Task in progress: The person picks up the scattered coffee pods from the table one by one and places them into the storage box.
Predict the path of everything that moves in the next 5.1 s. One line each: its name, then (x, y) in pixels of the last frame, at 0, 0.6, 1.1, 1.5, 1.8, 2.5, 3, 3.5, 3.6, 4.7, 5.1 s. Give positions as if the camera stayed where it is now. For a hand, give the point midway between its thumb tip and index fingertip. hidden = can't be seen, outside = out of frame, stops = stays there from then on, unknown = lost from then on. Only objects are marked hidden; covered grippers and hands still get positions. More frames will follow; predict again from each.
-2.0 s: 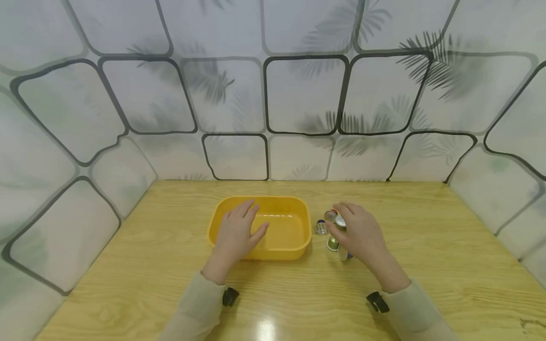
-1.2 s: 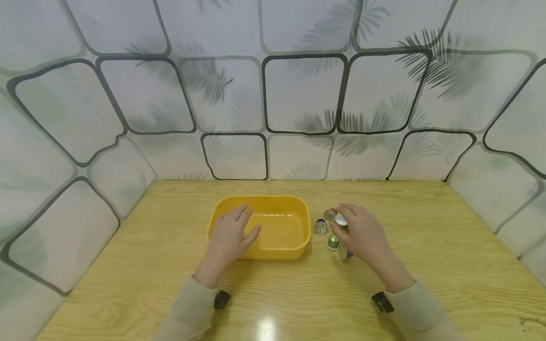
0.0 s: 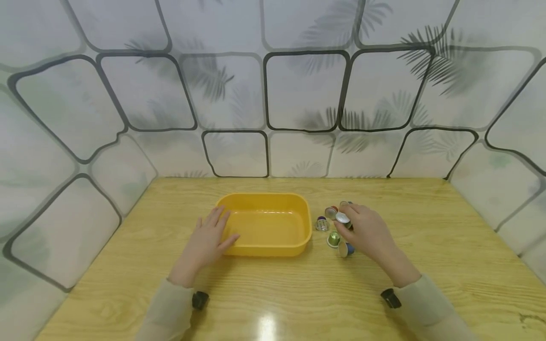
right hand: (336, 216) (343, 220) (356, 219) (362, 220) (364, 221) (367, 224) (367, 225) (366, 228) (366, 229) stops

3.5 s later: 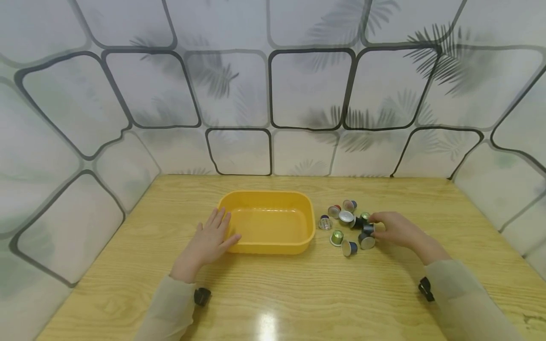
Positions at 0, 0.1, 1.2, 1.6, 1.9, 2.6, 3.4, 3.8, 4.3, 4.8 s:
dark blue coffee pod: (369, 229) (369, 229) (368, 231) (369, 231) (369, 230) (367, 224) (362, 223) (354, 222) (342, 219) (332, 216)
right hand: (370, 227) (369, 228) (368, 232) (368, 232) (369, 231) (367, 225) (361, 224) (353, 225) (342, 224) (331, 218)

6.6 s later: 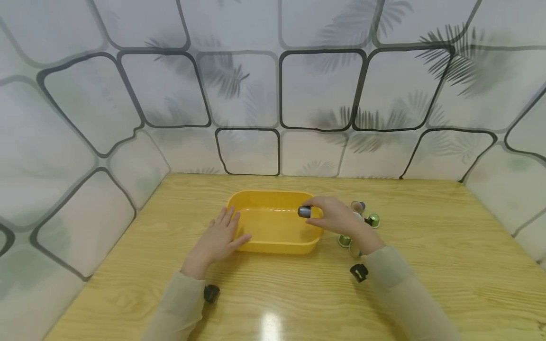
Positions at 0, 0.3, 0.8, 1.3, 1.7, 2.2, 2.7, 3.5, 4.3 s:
dark blue coffee pod: (305, 211) (300, 213) (291, 215) (278, 220) (270, 225) (264, 226) (257, 229) (251, 228) (246, 233)
right hand: (303, 214) (298, 215) (289, 217) (277, 222) (269, 227) (263, 228) (256, 230) (250, 232) (245, 236)

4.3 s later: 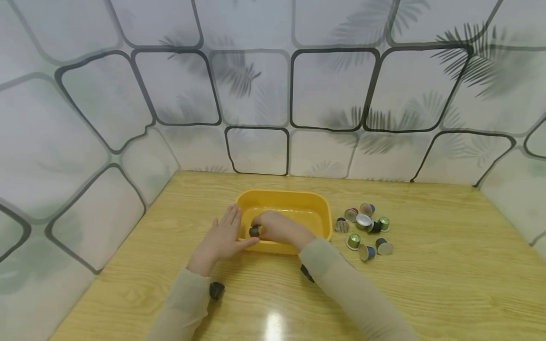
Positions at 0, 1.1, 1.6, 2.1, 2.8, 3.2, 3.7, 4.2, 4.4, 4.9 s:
right hand: (253, 234) (254, 236) (254, 237) (254, 236) (255, 228) (255, 226) (260, 218) (267, 212) (272, 210) (285, 208)

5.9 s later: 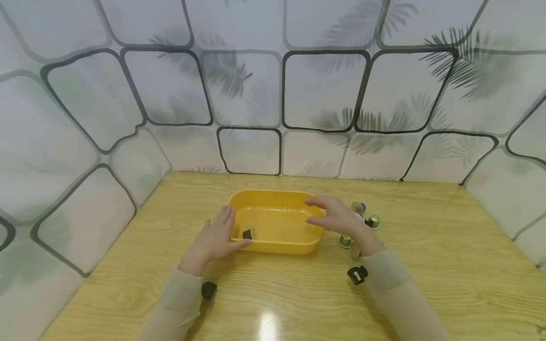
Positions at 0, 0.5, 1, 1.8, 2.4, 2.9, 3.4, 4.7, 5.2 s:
right hand: (305, 210) (320, 213) (330, 214) (354, 216) (365, 218) (368, 218) (370, 218) (370, 221) (369, 227)

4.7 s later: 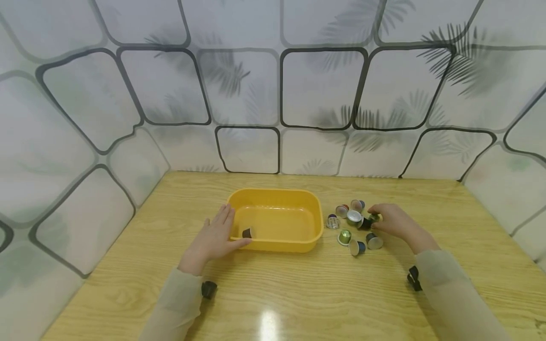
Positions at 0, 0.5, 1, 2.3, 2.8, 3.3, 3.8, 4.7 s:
green coffee pod: (375, 219) (375, 222) (375, 222) (381, 219) (382, 216) (379, 213) (371, 210) (350, 208)
right hand: (369, 219) (368, 225) (369, 227) (377, 219) (378, 217) (375, 214) (367, 210) (347, 209)

